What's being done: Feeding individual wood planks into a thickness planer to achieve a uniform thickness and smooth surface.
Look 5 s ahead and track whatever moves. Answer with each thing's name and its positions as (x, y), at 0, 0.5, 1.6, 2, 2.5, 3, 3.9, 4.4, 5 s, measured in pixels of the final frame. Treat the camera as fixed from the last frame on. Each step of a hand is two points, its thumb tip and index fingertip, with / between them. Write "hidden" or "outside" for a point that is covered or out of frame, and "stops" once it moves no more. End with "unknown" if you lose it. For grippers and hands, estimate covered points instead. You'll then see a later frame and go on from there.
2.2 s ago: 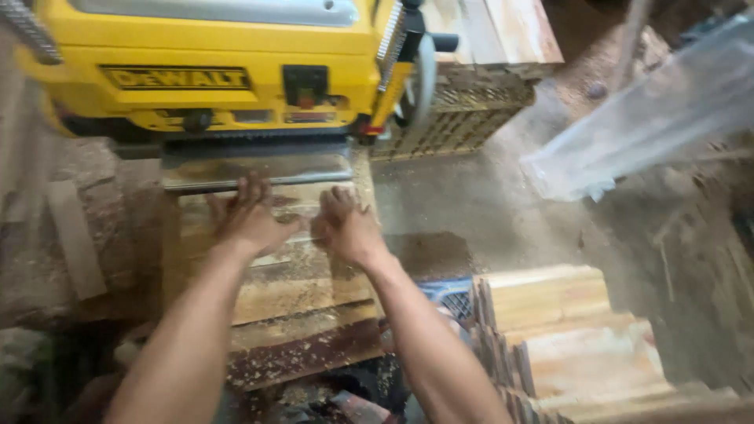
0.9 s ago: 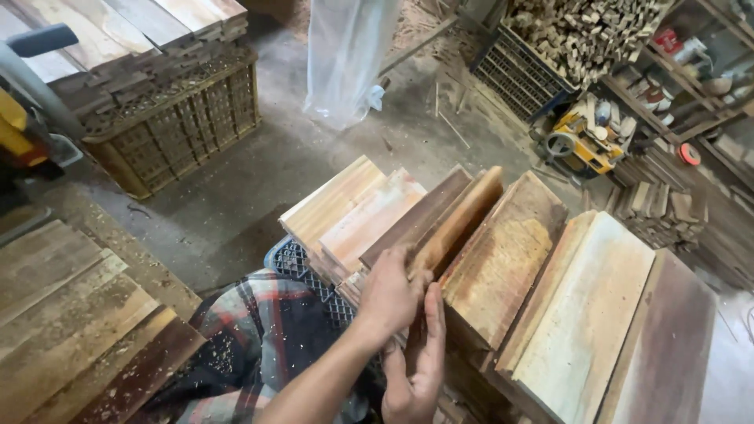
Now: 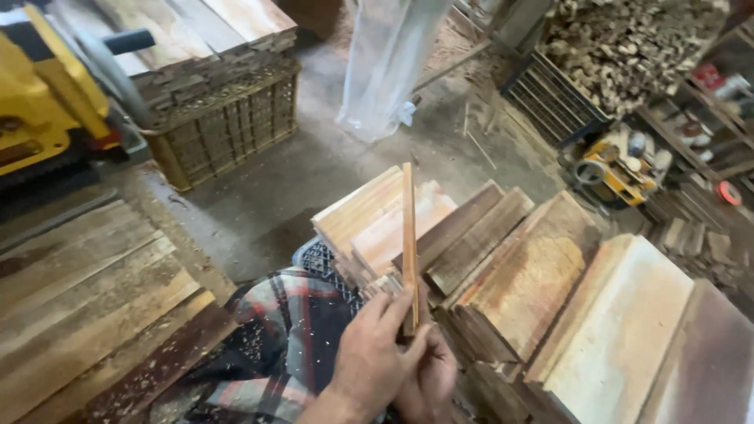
narrow orange wood plank: (410, 241) (242, 229) (19, 222) (17, 206) (26, 196) hidden hidden hidden hidden
grey planer height handwheel: (108, 73) (108, 73) (108, 73) (108, 73) (108, 73) (108, 73) (108, 73) (123, 77) (90, 83)
left hand: (426, 327)/(413, 288) (268, 313)/(241, 280) (47, 268)/(23, 257) (38, 243)/(6, 230) (50, 235)/outside (75, 233)/outside (86, 240)/(20, 216) (86, 230)/(12, 211) (93, 231)/(13, 208)
right hand: (421, 333)/(411, 295) (282, 298)/(286, 252) (69, 264)/(53, 238) (71, 226)/(65, 202) (62, 204)/(88, 191) (31, 188)/(78, 181) (121, 155)/(131, 146) (141, 92)/(147, 92) (93, 46)/(126, 75)

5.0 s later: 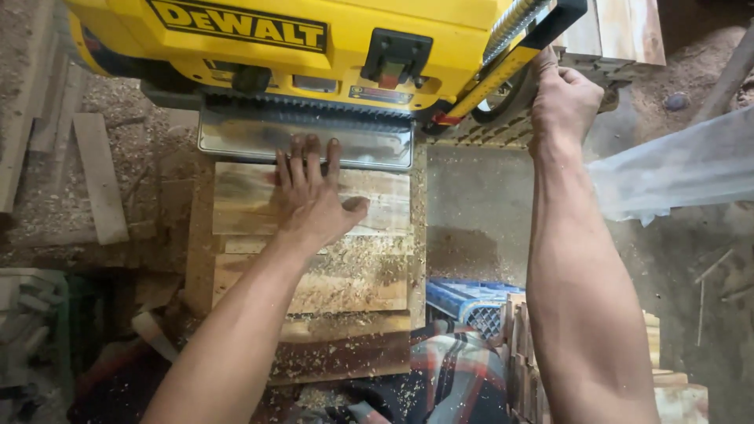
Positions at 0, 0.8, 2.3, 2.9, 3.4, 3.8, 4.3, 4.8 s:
narrow grey-brown wood plank: hidden hidden outside outside outside outside (434, 303) (338, 239)
left hand: (372, 203)/(336, 138) (370, 203)/(333, 140) outside outside outside outside (416, 402)/(401, 362) (337, 328)/(317, 290)
right hand: (541, 41)/(543, 92) (521, 75)/(543, 75) outside outside outside outside (431, 404)/(435, 359) (343, 340)/(366, 299)

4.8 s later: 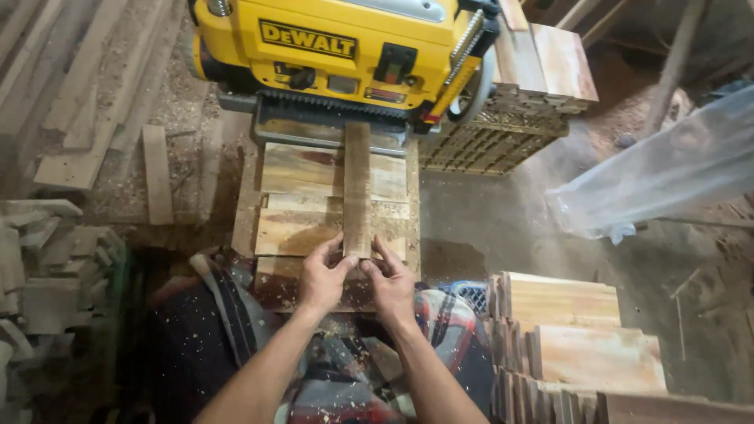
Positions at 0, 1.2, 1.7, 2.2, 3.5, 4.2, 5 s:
narrow grey-brown wood plank: (357, 188) (355, 154) (358, 152) (355, 132) (358, 137) (358, 125) hidden
left hand: (355, 260)/(339, 233) (351, 206)/(341, 186) (357, 205)/(343, 178) (354, 177)/(341, 172) (353, 175)/(331, 147) (347, 151)/(332, 146) (338, 214)/(311, 178)
right hand: (360, 264)/(377, 235) (360, 210)/(359, 196) (363, 199)/(371, 181) (363, 133)/(367, 142) (359, 169)/(379, 150) (370, 149)/(378, 150) (370, 206)/(378, 177)

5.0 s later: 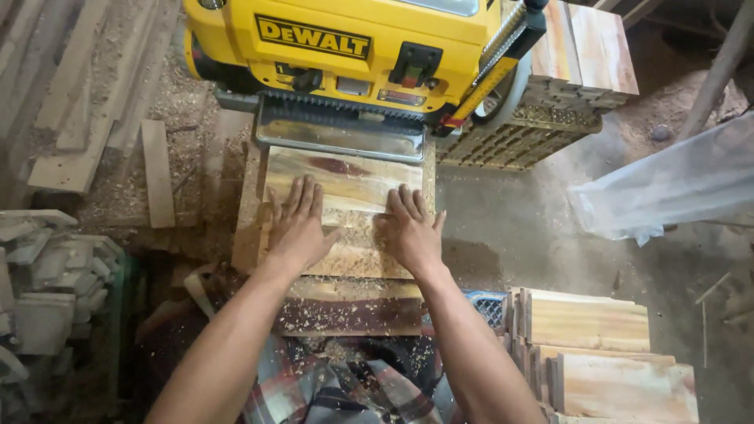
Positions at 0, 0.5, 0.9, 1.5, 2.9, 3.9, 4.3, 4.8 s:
left hand: (346, 233)/(317, 190) (353, 231)/(318, 185) (355, 232)/(317, 187) (357, 233)/(317, 188) (360, 232)/(319, 188) (570, 374)/(557, 334) outside outside
right hand: (381, 225)/(391, 191) (379, 228)/(389, 190) (384, 226)/(389, 190) (383, 223)/(389, 190) (384, 239)/(390, 190) outside outside outside

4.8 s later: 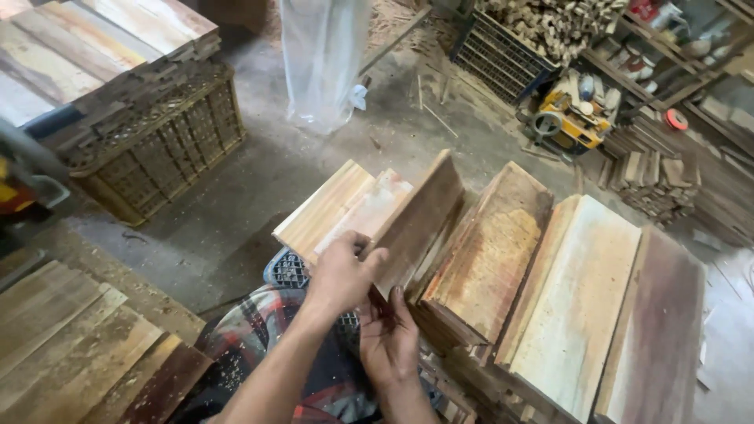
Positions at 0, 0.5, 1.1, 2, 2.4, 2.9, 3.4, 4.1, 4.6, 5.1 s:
wide dark brown wood plank: (418, 221) (396, 234) (189, 263) outside outside outside outside outside outside outside
grey planer height handwheel: (24, 147) (24, 147) (24, 147) (24, 147) (24, 147) (24, 147) (24, 147) (24, 147) (24, 147) (2, 143)
left hand: (387, 250)/(370, 243) (379, 321)/(376, 299) (192, 349)/(166, 325) (91, 421)/(22, 421) (4, 384)/outside outside (19, 357)/outside outside outside outside
right hand: (396, 288)/(387, 274) (372, 324)/(360, 305) (250, 322)/(253, 287) (103, 392)/(80, 350) (59, 339)/(35, 321) (47, 319)/(24, 273) outside (30, 329)/(39, 275) outside outside

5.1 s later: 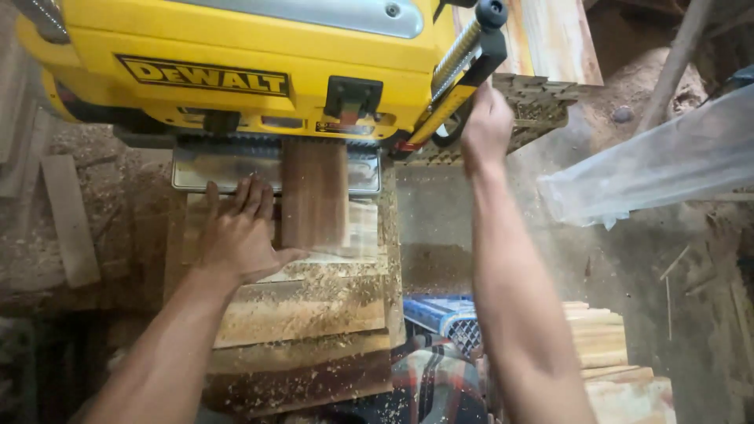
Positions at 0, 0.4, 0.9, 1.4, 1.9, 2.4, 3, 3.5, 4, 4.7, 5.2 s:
wide dark brown wood plank: (315, 193) (315, 193) (311, 192) (312, 187) (315, 172) (315, 157) hidden hidden hidden hidden hidden
left hand: (302, 252)/(268, 187) (301, 253)/(268, 189) (302, 252)/(267, 188) (302, 240)/(267, 188) (305, 214)/(280, 206) (306, 196)/(290, 211) (290, 222)/(264, 194) (298, 222)/(270, 192) (300, 222)/(269, 191) stops
right hand: (485, 84)/(462, 92) (439, 151)/(432, 150) (320, 255)/(354, 195) (322, 244)/(351, 200) (333, 207)/(356, 203) (337, 198)/(353, 197) (325, 209)/(346, 186) (330, 202)/(350, 179) stops

